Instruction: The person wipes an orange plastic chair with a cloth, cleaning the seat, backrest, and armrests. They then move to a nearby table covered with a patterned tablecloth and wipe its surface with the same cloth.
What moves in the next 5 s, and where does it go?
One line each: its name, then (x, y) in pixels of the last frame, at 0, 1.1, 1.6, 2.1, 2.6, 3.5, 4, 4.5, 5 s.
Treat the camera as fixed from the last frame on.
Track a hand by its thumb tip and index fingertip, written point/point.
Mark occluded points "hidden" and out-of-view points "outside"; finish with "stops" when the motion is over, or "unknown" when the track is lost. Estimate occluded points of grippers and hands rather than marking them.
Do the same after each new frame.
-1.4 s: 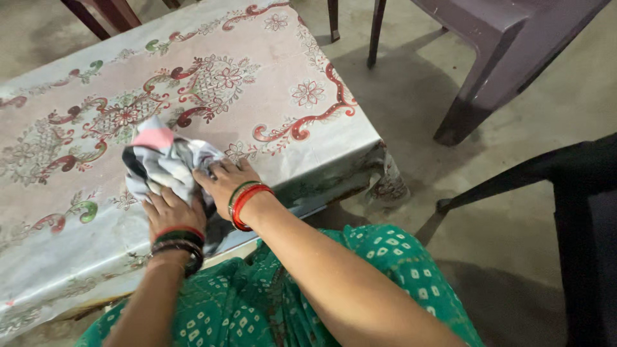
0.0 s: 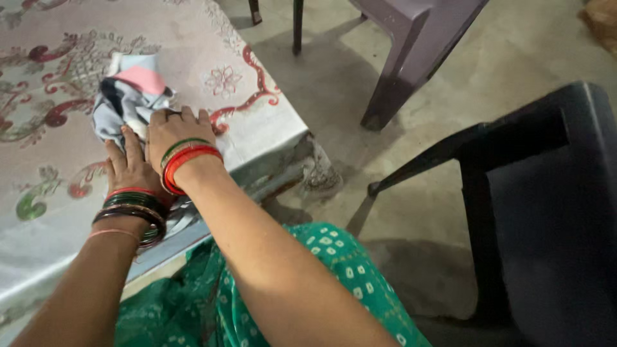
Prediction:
grey cloth with pink and black patches: (133, 104) outside outside (84, 180) (104, 168) (122, 150) (66, 139) (109, 148) (37, 170)
left hand: (183, 173)/(151, 127) outside outside (119, 214)/(86, 185) (50, 205)/outside (70, 194)/(15, 168) (20, 191)/outside (22, 183)/outside outside
right hand: (153, 133)/(163, 116) outside (11, 271)/outside (122, 203)/(119, 175) (59, 199)/(39, 168) (82, 193)/(78, 159) (31, 175)/(17, 150) (71, 187)/(65, 149) (35, 206)/(0, 189)

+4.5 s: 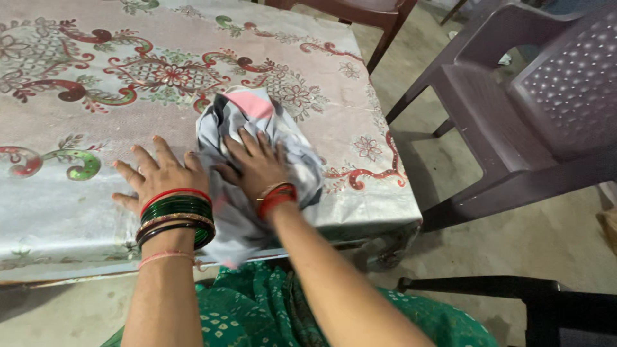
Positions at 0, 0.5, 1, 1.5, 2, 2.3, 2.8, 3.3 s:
grey cloth with pink and black patches: (258, 154) (167, 135) (247, 163) (255, 139) (311, 163) (332, 158) (341, 175) (240, 138)
left hand: (190, 155)/(152, 137) (173, 146)/(122, 134) (219, 154)/(181, 132) (241, 157)/(208, 132) (274, 176)/(255, 141) (301, 182)/(290, 149) (290, 206)/(287, 161) (216, 169)/(190, 139)
right hand: (216, 173)/(224, 139) (149, 165)/(131, 137) (218, 205)/(215, 160) (237, 161)/(231, 132) (277, 173)/(291, 145) (297, 167)/(312, 140) (308, 178)/(322, 153) (208, 161)/(207, 132)

